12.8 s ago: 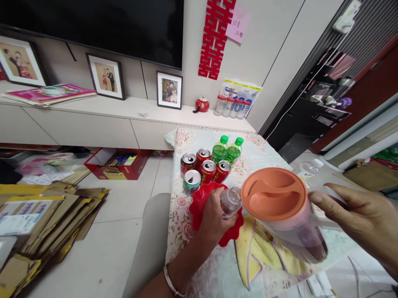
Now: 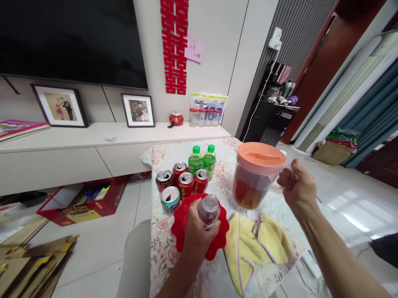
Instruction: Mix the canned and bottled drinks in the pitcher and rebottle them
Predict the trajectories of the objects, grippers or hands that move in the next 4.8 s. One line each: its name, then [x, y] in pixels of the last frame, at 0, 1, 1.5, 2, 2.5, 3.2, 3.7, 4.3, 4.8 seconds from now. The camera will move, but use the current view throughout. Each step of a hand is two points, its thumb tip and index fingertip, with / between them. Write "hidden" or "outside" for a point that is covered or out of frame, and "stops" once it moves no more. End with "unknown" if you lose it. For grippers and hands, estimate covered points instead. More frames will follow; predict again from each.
clear pitcher with orange lid: [256, 175] [245, 180] stops
white bottle cap: [252, 215] [252, 215] [249, 214] [243, 211] [233, 207] [216, 201] stops
left hand: [214, 220]/[201, 200] [218, 219]/[201, 200] [218, 219]/[201, 201] [218, 217]/[201, 199] [216, 220]/[201, 200] [217, 219]/[203, 201] [219, 220]/[204, 201] [217, 221]/[203, 201] [224, 225]/[204, 201]
right hand: [290, 159]/[296, 174] [259, 198]/[259, 194] [253, 217]/[247, 209] [260, 216]/[254, 213] [234, 201]/[228, 196] [219, 210]/[209, 201] [214, 208]/[210, 197] [216, 209]/[210, 196] [222, 206]/[213, 194]

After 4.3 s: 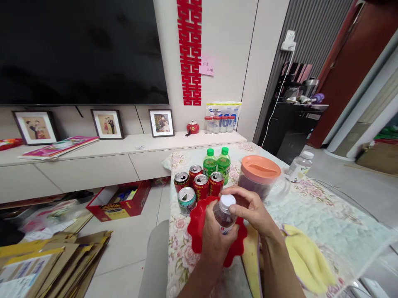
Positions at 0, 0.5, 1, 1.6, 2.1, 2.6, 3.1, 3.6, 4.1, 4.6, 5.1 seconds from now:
small clear plastic bottle: [225, 215] [226, 217] [228, 217] [230, 221] [227, 218] stops
white bottle cap: [228, 200] [230, 201] [231, 202] [232, 205] [234, 205] [233, 205] [233, 205] [239, 199] [231, 205] stops
left hand: [232, 223]/[217, 201] [239, 227]/[218, 201] [229, 216]/[222, 198] [228, 208]/[224, 198] [244, 222]/[228, 202] stops
right hand: [228, 205]/[222, 194] [234, 204]/[225, 193] [233, 210]/[226, 194] [235, 211]/[231, 199] [233, 216]/[230, 198] [237, 208]/[227, 191] [233, 218]/[227, 197] [240, 206]/[235, 188] [229, 213]/[224, 199] [234, 208]/[227, 187] [234, 210]/[226, 185]

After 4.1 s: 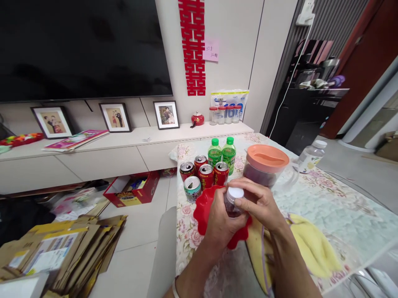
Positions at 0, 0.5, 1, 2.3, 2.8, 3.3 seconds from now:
right hand: [233, 200]/[229, 187] [239, 196]/[231, 176] [238, 197]/[231, 174] [235, 197]/[232, 174] [236, 199]/[231, 176] [234, 199]/[230, 179]

